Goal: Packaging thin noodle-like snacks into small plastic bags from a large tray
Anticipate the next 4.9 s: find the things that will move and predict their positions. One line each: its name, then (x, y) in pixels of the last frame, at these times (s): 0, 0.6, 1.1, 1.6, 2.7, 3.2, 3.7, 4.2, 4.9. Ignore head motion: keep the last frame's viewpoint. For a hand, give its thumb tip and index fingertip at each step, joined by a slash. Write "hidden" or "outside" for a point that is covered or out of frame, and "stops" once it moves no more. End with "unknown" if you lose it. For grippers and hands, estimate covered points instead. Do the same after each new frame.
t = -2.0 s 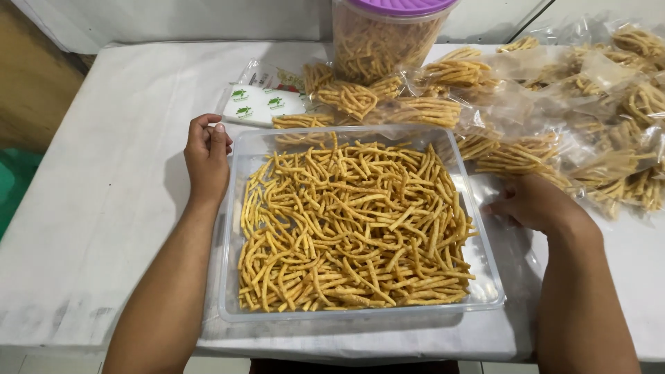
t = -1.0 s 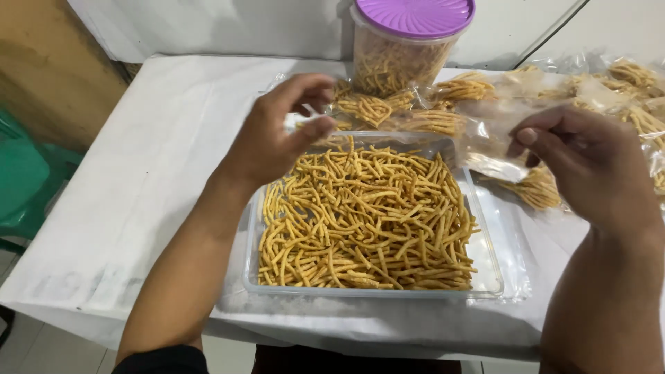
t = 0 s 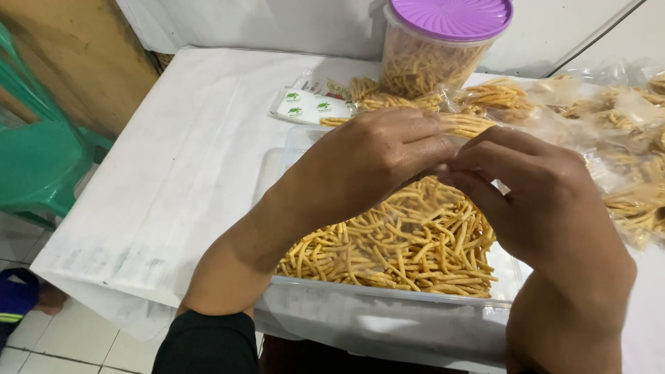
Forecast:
small clear plastic bag: (400, 213) (399, 228) (306, 102) (316, 112) (314, 104) (314, 102) (316, 107) stops
bunch of yellow snack sticks: hidden hidden hidden hidden (395, 157) (433, 131) (447, 180) (493, 150) (491, 151)
left hand: (447, 168)/(453, 157) (416, 190)/(388, 184) (310, 49)/(280, 69) (311, 48)/(285, 66) (306, 46)/(278, 67) stops
right hand: (446, 175)/(450, 176) (446, 179)/(439, 186) (385, 195)/(392, 190) (376, 199)/(392, 203) (395, 152)/(380, 163) (428, 124)/(415, 126) (432, 189)/(448, 194) (475, 154)/(470, 159) (485, 163)/(483, 166)

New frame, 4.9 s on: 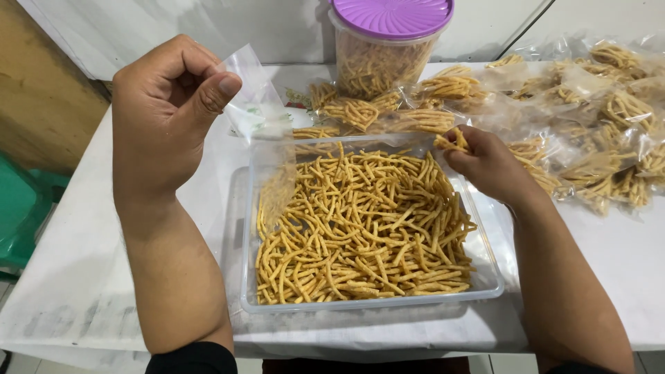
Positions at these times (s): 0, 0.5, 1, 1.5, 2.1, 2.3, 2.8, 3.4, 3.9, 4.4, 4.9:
small clear plastic bag: (267, 135) (264, 137) (255, 139) (254, 137) (256, 138) (254, 138) (269, 151) (330, 215) (330, 207) (363, 216) (395, 202)
bunch of yellow snack sticks: (453, 143) (430, 154) (409, 164) (403, 160) (404, 156) (406, 152) (415, 132) (396, 142) (430, 144) (425, 147) (467, 134)
left hand: (239, 72)/(216, 96) (230, 76)/(210, 98) (224, 76)/(204, 101) (224, 79)/(205, 103) (230, 81)/(207, 105) (229, 79)/(210, 102) (258, 93)/(232, 112) (355, 143)/(351, 158) (365, 153)/(361, 160) (395, 167)/(392, 165) (371, 151)/(405, 164)
right hand: (449, 156)/(448, 160) (423, 167)/(432, 174) (415, 170)/(418, 184) (395, 174)/(424, 138) (392, 175)/(403, 159) (397, 176)/(405, 150) (400, 147)/(404, 141) (375, 179)/(379, 138) (417, 159)/(404, 138) (416, 158)/(405, 146) (447, 126)/(450, 85)

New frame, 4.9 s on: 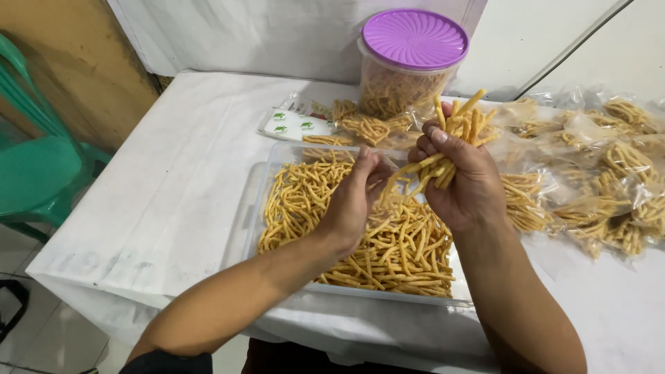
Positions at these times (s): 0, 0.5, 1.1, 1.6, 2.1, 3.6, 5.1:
small clear plastic bag: (382, 197) (390, 145) (406, 148) (380, 139) (360, 121) (399, 181) (389, 204)
bunch of yellow snack sticks: (449, 148) (450, 160) (447, 170) (447, 172) (440, 172) (494, 152) (441, 155)
left hand: (367, 149)/(398, 168) (350, 160)/(393, 126) (387, 176)/(390, 131) (395, 175)/(374, 128) (398, 172)/(385, 122) (404, 206)/(400, 200) (404, 206)/(412, 204)
right hand: (432, 138)/(440, 107) (429, 151)/(445, 131) (425, 166)/(429, 139) (426, 162)/(420, 160) (423, 165)/(414, 171) (508, 140)/(484, 142) (434, 135)/(412, 141)

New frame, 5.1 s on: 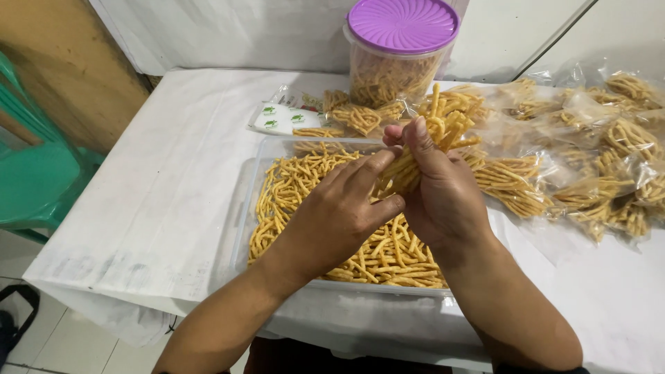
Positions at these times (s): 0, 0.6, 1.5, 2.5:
small clear plastic bag: (374, 197) (356, 195) (314, 220) (331, 219)
bunch of yellow snack sticks: (426, 143) (405, 157) (369, 166) (341, 206)
left hand: (390, 199)/(397, 196) (375, 193)/(375, 197) (333, 185)/(338, 181) (343, 161)/(344, 162)
right hand: (418, 123)/(396, 131) (421, 129)/(394, 141) (352, 158)/(329, 141) (350, 186)/(345, 150)

